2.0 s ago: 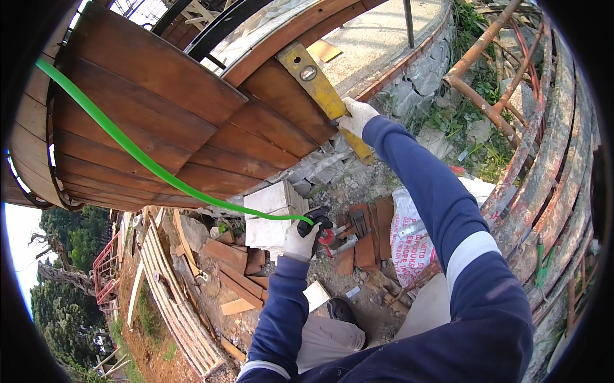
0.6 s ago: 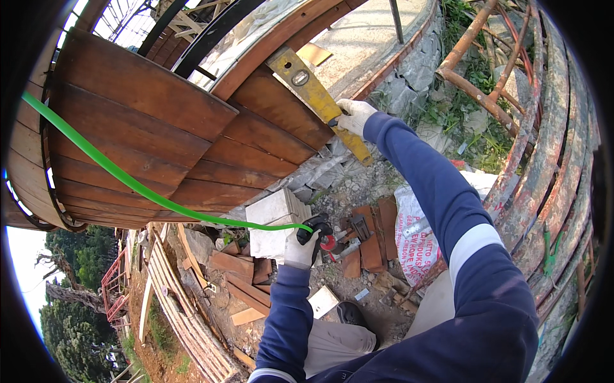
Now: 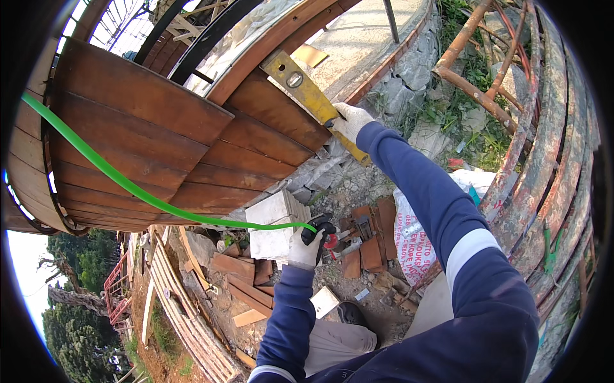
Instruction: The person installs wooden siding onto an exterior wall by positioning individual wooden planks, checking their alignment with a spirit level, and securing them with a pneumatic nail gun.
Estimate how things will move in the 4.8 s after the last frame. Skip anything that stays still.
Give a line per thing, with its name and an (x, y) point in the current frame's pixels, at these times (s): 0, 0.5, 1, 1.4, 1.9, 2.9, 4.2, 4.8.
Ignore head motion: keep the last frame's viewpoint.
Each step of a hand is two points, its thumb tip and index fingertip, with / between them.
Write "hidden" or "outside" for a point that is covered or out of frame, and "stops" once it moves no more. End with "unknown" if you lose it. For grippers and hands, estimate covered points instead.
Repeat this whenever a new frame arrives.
red and silver pneumatic nail gun with green hose: (334, 239) (352, 230) (373, 223) stops
left hand: (320, 232)/(321, 220) (338, 228)/(338, 214) (342, 219)/(345, 199) (275, 57)/(258, 14) (273, 63)/(260, 15) (272, 61)/(272, 11) (262, 70)/(269, 13) (265, 56)/(263, 17)
right hand: (334, 121)/(333, 111) (334, 122)/(333, 111) (333, 121)/(333, 112) (335, 121)/(334, 111) (340, 127)/(339, 114) (346, 150)/(353, 133) stops

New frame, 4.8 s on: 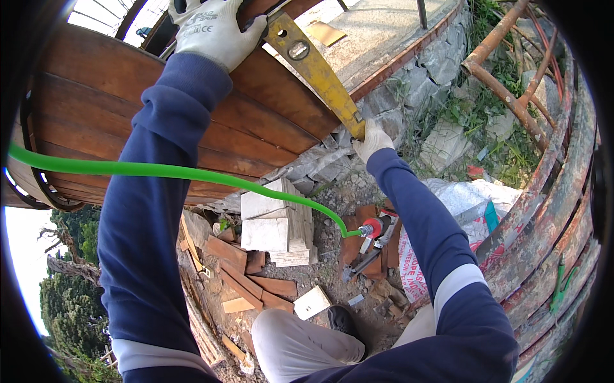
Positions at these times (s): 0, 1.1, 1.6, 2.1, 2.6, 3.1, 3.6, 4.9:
yellow spirit level: (319, 78) (465, 96) (480, 136) stops
brown wooden siding plank: (290, 98) (290, 98) (290, 98) (290, 98) (280, 92) (284, 92) (290, 79) hidden
right hand: (357, 140)/(367, 123) (424, 161)/(439, 152) (448, 151)/(460, 156) (349, 107)/(356, 88) (260, 77)/(272, 69) (264, 73)/(269, 63) (257, 79)/(267, 71) (345, 101)/(353, 92)

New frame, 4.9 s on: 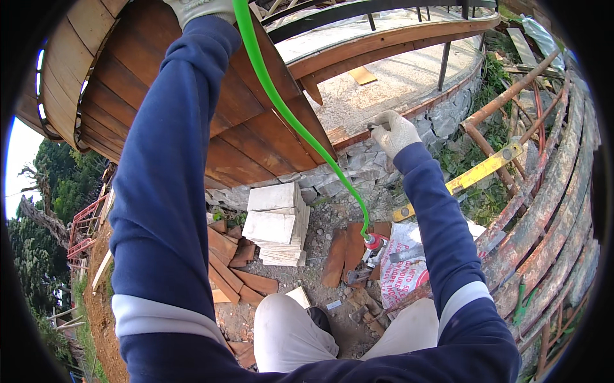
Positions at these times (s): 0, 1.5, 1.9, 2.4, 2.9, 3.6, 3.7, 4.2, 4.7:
brown wooden siding plank with dark stain: (254, 282) (254, 282) (254, 282) (254, 282) (257, 280) (355, 216) (395, 216) (398, 143) (347, 132)
right hand: (376, 131)/(381, 126) (388, 275)/(385, 262) (444, 272)/(439, 258) (482, 291)/(481, 284) (476, 278)/(477, 276) (342, 302)/(352, 273) (374, 291)/(386, 264) (401, 199)/(410, 171) (361, 189)/(371, 161)

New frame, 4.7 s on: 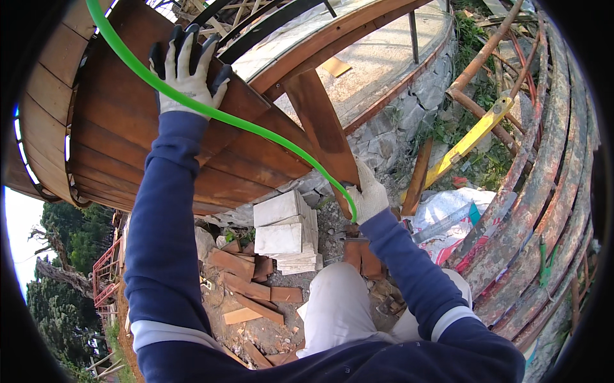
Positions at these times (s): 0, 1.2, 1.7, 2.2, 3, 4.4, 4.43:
brown wooden siding plank with dark stain: (324, 134) (324, 126) (315, 127) (315, 131) (317, 114) stops
left hand: (221, 79)/(215, 38) (218, 79)/(213, 40) (222, 78)/(214, 39) (221, 79)/(217, 41) (274, 96)/(253, 59) (272, 90)/(254, 54) (274, 89)/(256, 53)
right hand: (352, 187)/(356, 156) (358, 183)/(357, 153) (354, 179)/(353, 153) (358, 179)/(353, 156) (338, 142)/(331, 130) (397, 214)/(390, 222) (394, 218)/(386, 228)

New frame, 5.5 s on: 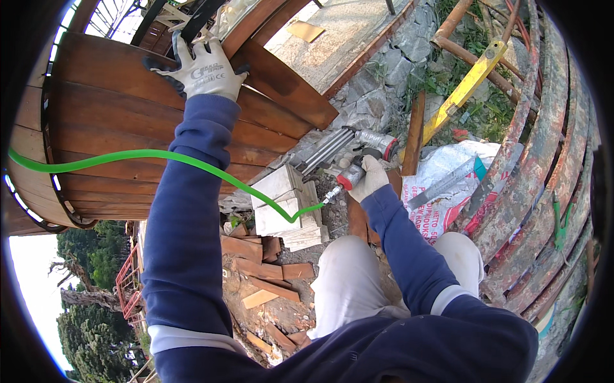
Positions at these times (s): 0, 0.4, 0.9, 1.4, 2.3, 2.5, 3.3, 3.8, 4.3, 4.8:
red and silver pneumatic nail gun with green hose: (353, 156) (344, 157) (341, 142) (347, 144) (345, 135) (346, 134) (336, 143) (322, 158) (332, 136) (336, 142)
left hand: (238, 71)/(212, 38) (241, 70)/(210, 40) (237, 71)/(206, 39) (234, 72)/(207, 33) (253, 93)/(264, 86) (254, 92)/(260, 88) (254, 93)/(262, 87) (256, 87)/(268, 78) stops
right hand: (364, 156)/(359, 156) (344, 153)/(340, 154) (334, 145)/(329, 143) (341, 142)/(337, 142) (339, 137)/(334, 135) (339, 138)/(334, 136) (328, 153)/(328, 142) (319, 173)/(315, 161) (331, 148)/(327, 134) (337, 150)/(336, 137)

